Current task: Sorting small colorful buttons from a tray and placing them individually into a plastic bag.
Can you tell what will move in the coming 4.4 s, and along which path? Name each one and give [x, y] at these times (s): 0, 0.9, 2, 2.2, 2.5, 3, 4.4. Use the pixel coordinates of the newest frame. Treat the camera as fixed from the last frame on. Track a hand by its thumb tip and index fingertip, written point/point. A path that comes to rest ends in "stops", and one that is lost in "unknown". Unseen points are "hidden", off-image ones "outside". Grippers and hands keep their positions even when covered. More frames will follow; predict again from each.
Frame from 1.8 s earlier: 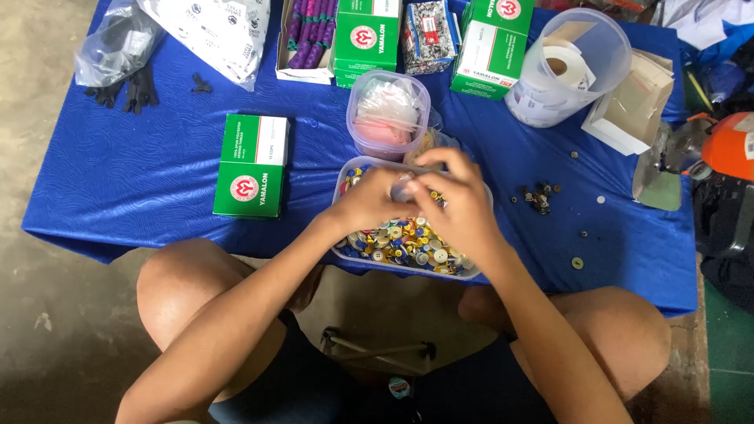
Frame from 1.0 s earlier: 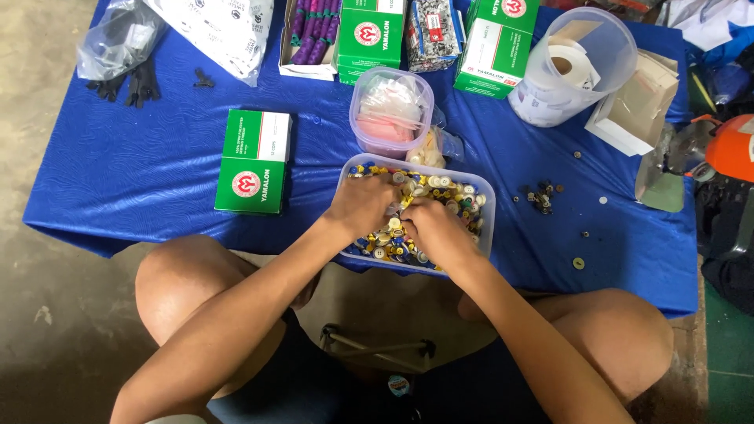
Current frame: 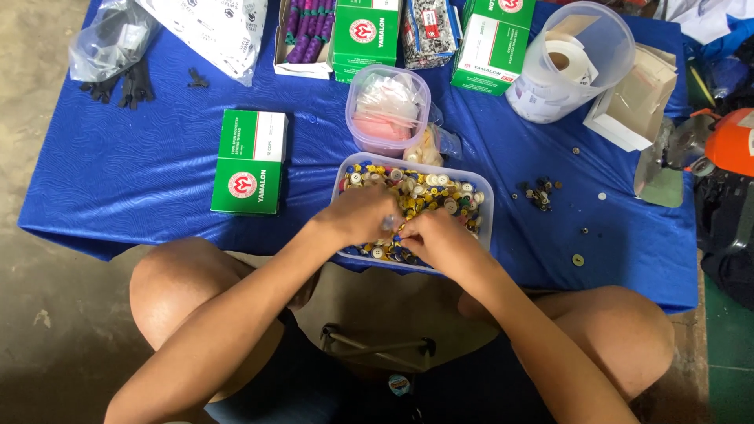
small clear plastic bag: [390, 223] [389, 232] [382, 218] [383, 228] [386, 224] [381, 226] [395, 206]
blue button: hidden hidden hidden hidden [394, 237] [393, 237] [395, 205]
left hand: [390, 237]/[393, 231] [395, 245]/[385, 235] [390, 227]/[391, 221] [384, 241]/[381, 228] [380, 239]/[374, 227] [383, 238]/[372, 233] [422, 217]/[430, 197]
right hand: [404, 244]/[401, 242] [400, 241]/[402, 234] [406, 228]/[397, 221] [397, 237]/[392, 233] [384, 231]/[390, 224] [383, 243]/[386, 234] [402, 207]/[397, 200]

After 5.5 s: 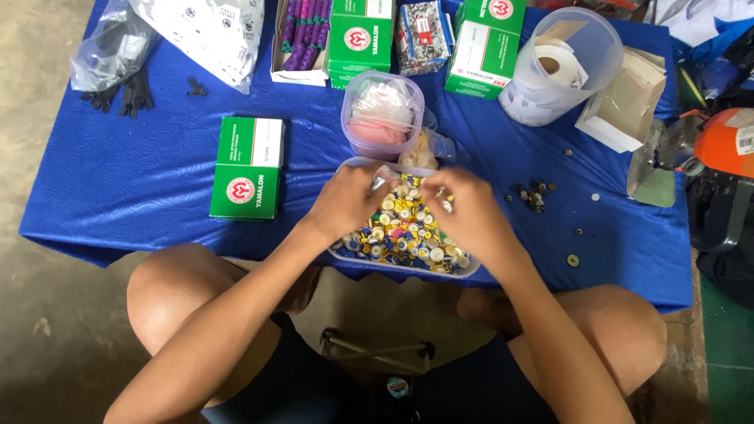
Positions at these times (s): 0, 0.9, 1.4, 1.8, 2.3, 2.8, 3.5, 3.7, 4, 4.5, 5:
small clear plastic bag: [383, 179] [379, 197] [383, 186] [379, 186] [379, 185] [379, 186] [380, 177] [379, 178] [390, 198] [405, 186] [406, 189]
blue button: hidden hidden hidden hidden hidden hidden [396, 194] [409, 178] [394, 194] hidden hidden
left hand: [396, 185]/[389, 175] [381, 206]/[379, 196] [395, 199]/[390, 188] [392, 209]/[392, 203] [389, 199]/[391, 206] [381, 200]/[394, 194] [389, 184]/[397, 161] [407, 182]/[406, 179] [413, 207]/[411, 199] [426, 220]/[426, 214] [429, 218]/[431, 204]
right hand: [424, 195]/[422, 186] [393, 210]/[386, 202] [413, 232]/[409, 233] [402, 235]/[407, 233] [393, 237]/[388, 237] [391, 237]/[399, 248] [404, 194]/[397, 185] [420, 180]/[414, 170] [403, 191]/[394, 187] [421, 184]/[419, 189] [425, 185]/[422, 190]

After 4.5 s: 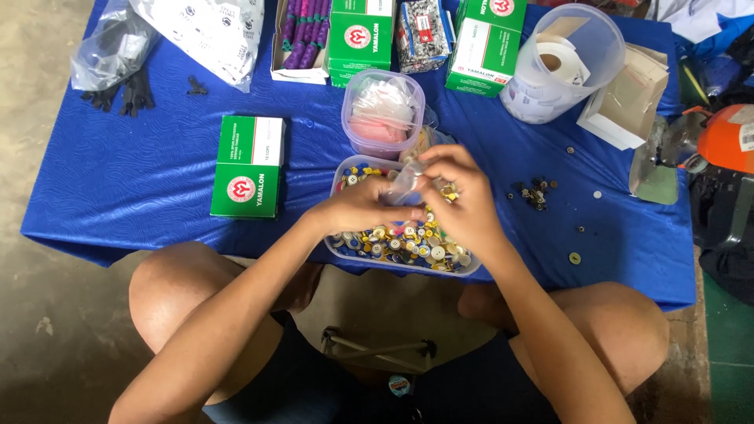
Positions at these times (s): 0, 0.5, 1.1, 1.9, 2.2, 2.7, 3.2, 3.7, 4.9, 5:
small clear plastic bag: [404, 184] [406, 187] [388, 187] [381, 179] [387, 177] [388, 184] [403, 187] [404, 193] [397, 182] [396, 182]
left hand: [425, 217]/[426, 211] [429, 215]/[430, 201] [384, 196]/[387, 177] [396, 189]/[389, 207] [401, 188]/[384, 202] [393, 196]/[390, 189] [395, 199]/[409, 178] [385, 204]/[402, 194] [396, 191]/[399, 190] [398, 192]/[400, 190]
right hand: [420, 181]/[418, 186] [425, 182]/[422, 187] [431, 204]/[429, 202] [423, 205]/[417, 193] [424, 202]/[416, 190] [413, 199]/[411, 194] [431, 196]/[428, 191] [453, 209]/[442, 199] [445, 204]/[442, 204] [448, 205]/[443, 204]

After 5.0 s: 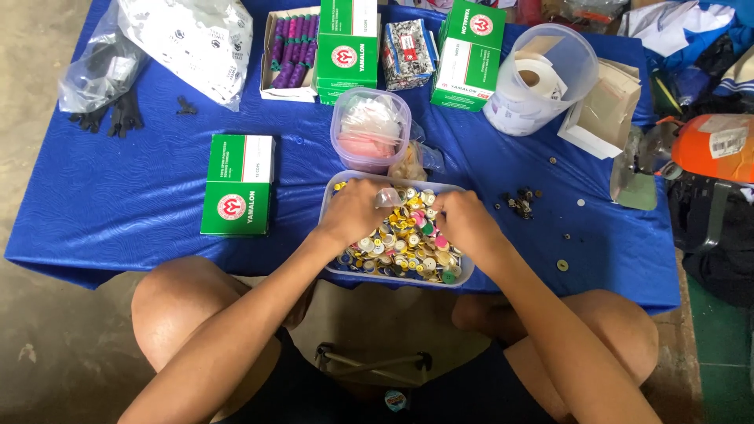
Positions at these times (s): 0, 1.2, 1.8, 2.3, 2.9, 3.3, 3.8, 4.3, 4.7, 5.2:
left hand: [389, 207]/[392, 205] [419, 217]/[409, 198] [422, 207]/[403, 173] [399, 204]/[383, 196] [404, 216]/[395, 198] [401, 214]/[397, 196] [403, 208]/[400, 193] [399, 203]/[394, 191] [393, 211]/[393, 193] [381, 208]/[397, 199]
right hand: [439, 218]/[434, 218] [410, 204]/[404, 194] [412, 196]/[407, 188] [445, 224]/[447, 214] [416, 215]/[417, 215] [414, 214]/[407, 202] [418, 212]/[408, 197] [424, 205]/[413, 195] [431, 207]/[424, 203] [421, 206]/[410, 194]

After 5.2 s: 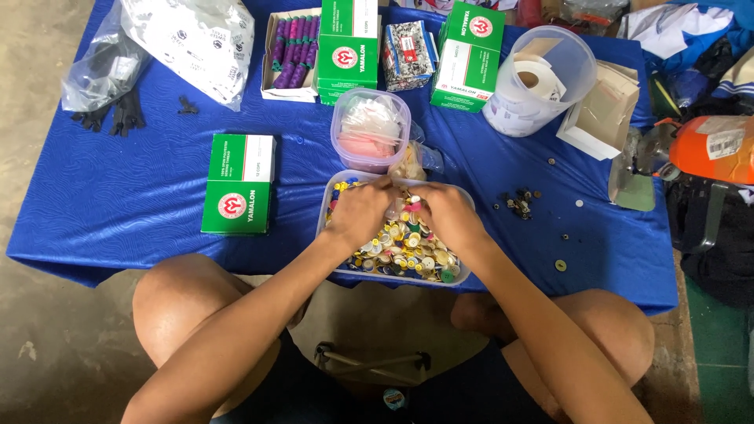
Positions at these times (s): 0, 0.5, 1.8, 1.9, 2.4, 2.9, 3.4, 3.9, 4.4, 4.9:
small clear plastic bag: [394, 207] [394, 192] [387, 183] [386, 182] [385, 186] [383, 185] [392, 201] [395, 194] [395, 202] [385, 201]
blue button: hidden hidden [408, 188] [408, 186] [417, 184] [409, 186] [397, 201] hidden hidden hidden
left hand: [379, 207]/[396, 198] [401, 205]/[405, 197] [402, 191]/[405, 183] [402, 191]/[405, 183] [411, 195]/[412, 183] [406, 193]/[408, 184] [412, 213]/[402, 207] [418, 208]/[402, 197] [394, 214]/[390, 198] [388, 210]/[380, 200]
right hand: [420, 205]/[409, 194] [410, 203]/[408, 185] [415, 192]/[411, 183] [414, 192]/[411, 181] [420, 186]/[418, 177] [414, 192]/[407, 182] [410, 205]/[402, 199] [428, 193]/[409, 178] [423, 202]/[414, 191] [427, 206]/[418, 197]

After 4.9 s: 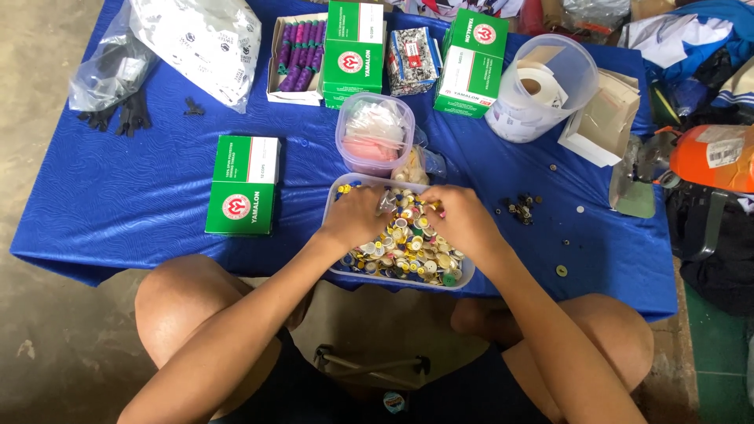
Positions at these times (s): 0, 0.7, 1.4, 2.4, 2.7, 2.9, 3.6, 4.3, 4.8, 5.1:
small clear plastic bag: [388, 204] [387, 205] hidden [385, 221] [394, 220] [393, 220] [394, 223] [387, 195] [380, 195] [387, 223]
blue button: hidden hidden hidden hidden hidden hidden [403, 234] [404, 200] hidden hidden
left hand: [391, 213]/[383, 203] [390, 215]/[391, 205] [351, 219]/[350, 218] [386, 240]/[381, 222] [393, 232]/[393, 218] [389, 231]/[394, 215] [378, 224]/[387, 216] [392, 201]/[399, 195] [371, 203]/[384, 196] [377, 224]/[389, 217]
right hand: [430, 210]/[421, 201] [414, 231]/[406, 216] [408, 227]/[407, 228] [409, 229]/[407, 217] [419, 219]/[408, 212] [423, 216]/[413, 211] [411, 238]/[407, 231] [396, 211]/[394, 202] [425, 200]/[409, 192] [402, 220]/[405, 218]

